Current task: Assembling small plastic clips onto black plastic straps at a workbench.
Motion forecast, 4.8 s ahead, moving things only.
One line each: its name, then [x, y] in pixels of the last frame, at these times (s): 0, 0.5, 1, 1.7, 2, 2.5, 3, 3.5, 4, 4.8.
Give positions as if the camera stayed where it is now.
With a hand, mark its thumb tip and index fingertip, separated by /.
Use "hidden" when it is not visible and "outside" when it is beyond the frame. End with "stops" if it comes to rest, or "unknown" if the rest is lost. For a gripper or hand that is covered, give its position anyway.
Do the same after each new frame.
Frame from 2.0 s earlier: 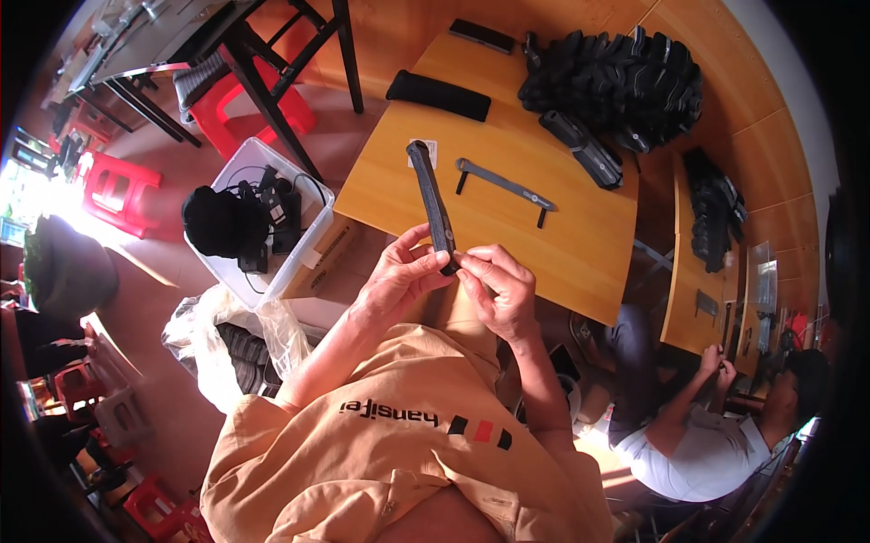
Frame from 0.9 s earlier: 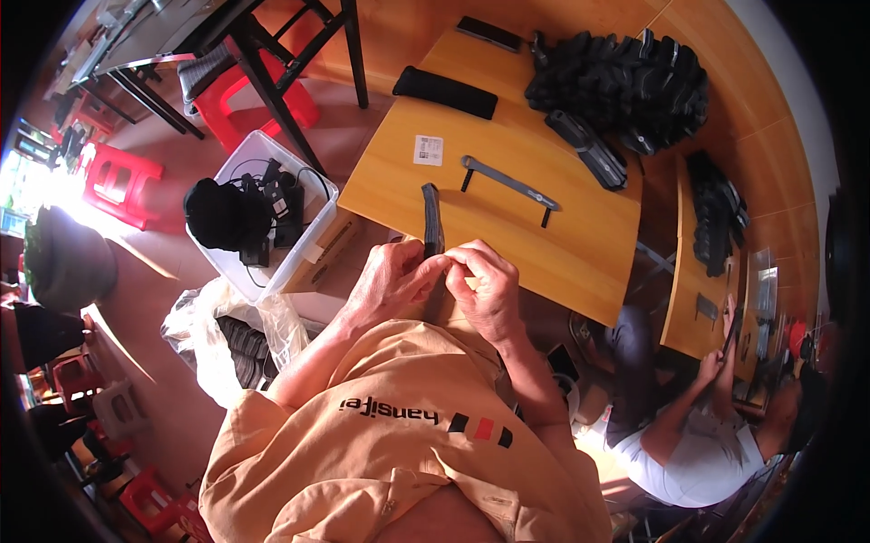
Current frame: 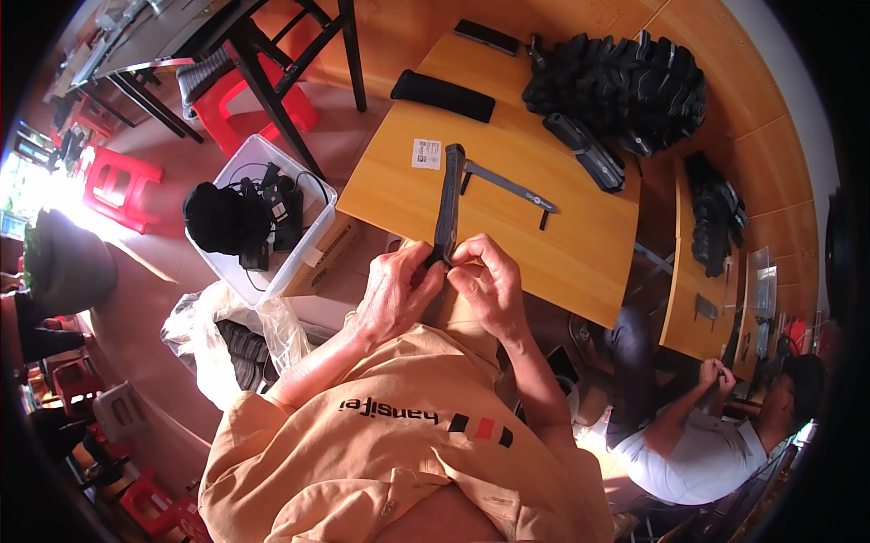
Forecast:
stack of dark gray straps: [447, 206] [468, 208] [463, 214] [461, 219] [454, 225] [447, 221] [441, 224] [427, 221] [427, 217] [427, 210]
left hand: [441, 268]/[428, 272] [451, 274]/[441, 273] [451, 263]/[449, 277] [446, 265]/[451, 276] [437, 263]/[444, 277] [433, 263]/[439, 275] [428, 260]/[437, 273] [424, 262]/[427, 278] [418, 252]/[427, 269] [431, 243]/[427, 259]
right hand: [452, 269]/[457, 263] [460, 280]/[474, 266] [470, 267]/[467, 258] [463, 269]/[462, 259] [455, 270]/[454, 259] [449, 274]/[451, 257] [451, 255]/[451, 247] [444, 270]/[444, 253] [434, 253]/[437, 242] [454, 234]/[448, 236]

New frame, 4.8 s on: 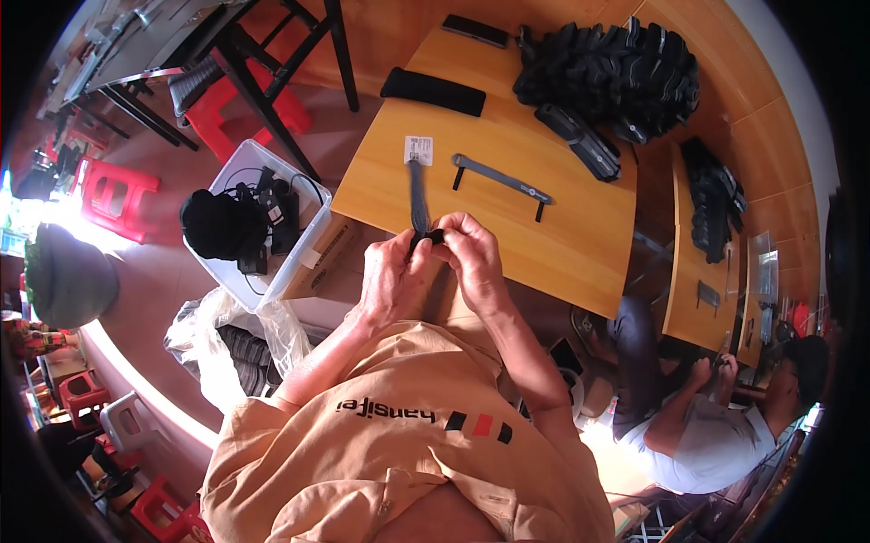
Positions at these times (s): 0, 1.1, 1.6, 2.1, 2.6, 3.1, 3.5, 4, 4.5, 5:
stack of dark gray straps: [419, 206] [375, 244] [353, 165] [386, 172] stops
dark gray strap with white logo: hidden [528, 257] [604, 292] [542, 297] [522, 277] [497, 231] [497, 186] stops
left hand: [423, 239]/[421, 256] [282, 217]/[260, 243] [304, 196]/[312, 216] [371, 220]/[385, 244] [526, 296]/[525, 265] [453, 221]/[448, 227] [448, 166]/[448, 167] [451, 165]/[447, 161] stops
right hand: [446, 230]/[440, 232] [604, 248]/[603, 269] [638, 274]/[635, 294] [601, 299]/[595, 294] [559, 268]/[552, 259] [552, 244]/[553, 242] [548, 205]/[548, 207] stops

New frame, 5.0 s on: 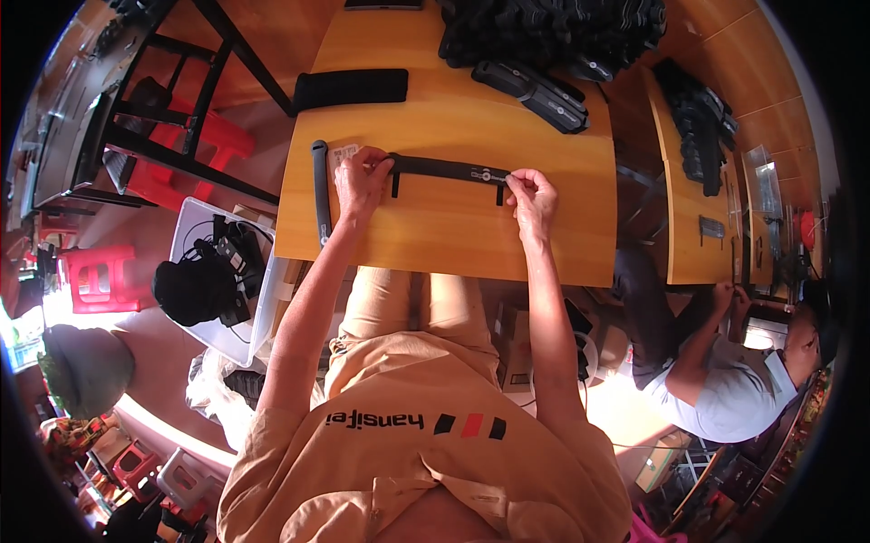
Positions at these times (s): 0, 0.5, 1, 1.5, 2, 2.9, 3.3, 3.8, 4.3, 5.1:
right hand: [510, 175]/[513, 177] [509, 176]/[512, 175] [509, 174]/[512, 174] [509, 173]/[511, 173] [509, 175]/[511, 177] [511, 173]/[512, 176] [510, 174]/[511, 176] [509, 173]/[511, 177] [510, 172]/[510, 178] [533, 185]/[534, 180]

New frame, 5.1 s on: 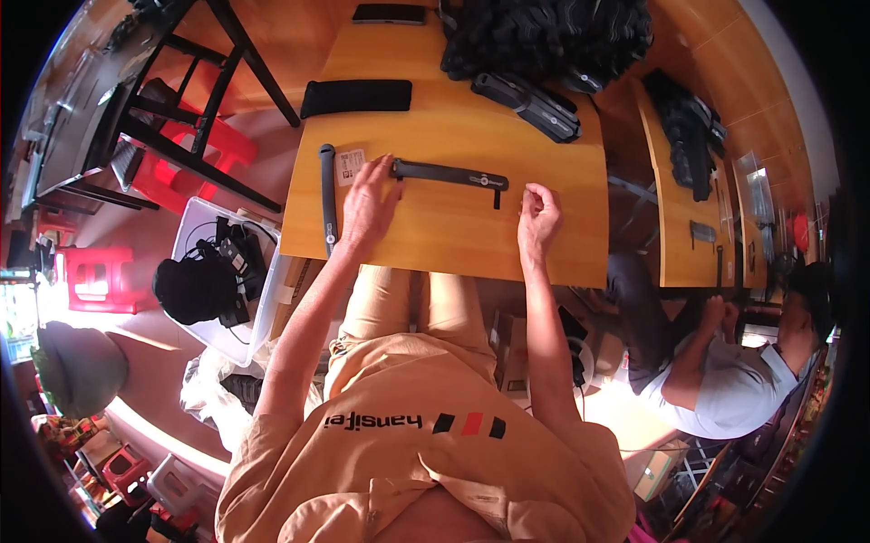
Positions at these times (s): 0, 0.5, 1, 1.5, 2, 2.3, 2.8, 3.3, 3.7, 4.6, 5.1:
stack of dark gray straps: [328, 198] [328, 198] [328, 198] [328, 198] [328, 198] [328, 198] [351, 218] [383, 226] [372, 230] [360, 235] [370, 239]
left hand: [399, 185]/[385, 155] [422, 212]/[403, 165] [424, 211]/[407, 164] [432, 214]/[419, 168] [344, 220]/[335, 200] [281, 277]/[290, 272] [365, 256]/[391, 249] [404, 269]/[425, 259] [406, 268]/[423, 259] [412, 283]/[404, 299] [387, 298]/[380, 302]
right hand: [525, 190]/[526, 185] [469, 212]/[485, 180] [471, 209]/[486, 177] [453, 211]/[460, 175] [406, 237]/[406, 205] [346, 259]/[322, 242] [386, 289]/[384, 256] [440, 291]/[435, 282] [441, 288]/[435, 282] [432, 283]/[427, 280] [406, 292]/[400, 293]

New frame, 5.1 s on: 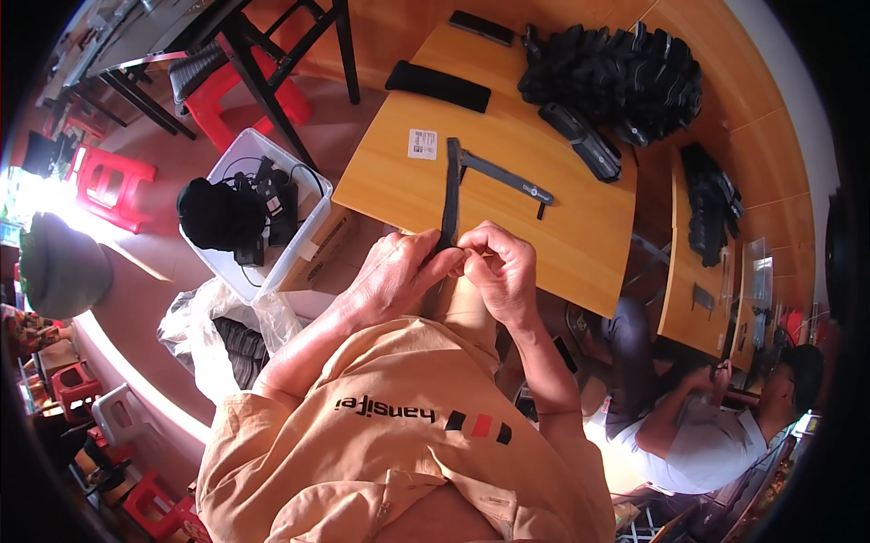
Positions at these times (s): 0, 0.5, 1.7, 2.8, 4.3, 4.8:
stack of dark gray straps: [451, 197] [469, 200] [382, 163] [395, 158] stops
dark gray strap with white logo: hidden hidden [626, 279] [516, 244] [499, 183] [499, 182]
left hand: [454, 251]/[439, 258] [449, 240]/[444, 256] [344, 194]/[343, 220] [481, 251]/[475, 250] [451, 160]/[448, 158] [451, 160]/[447, 159]
right hand: [467, 254]/[462, 253] [456, 247]/[469, 250] [684, 263]/[674, 272] [574, 249]/[573, 236] [548, 204]/[548, 204] [547, 203]/[548, 204]

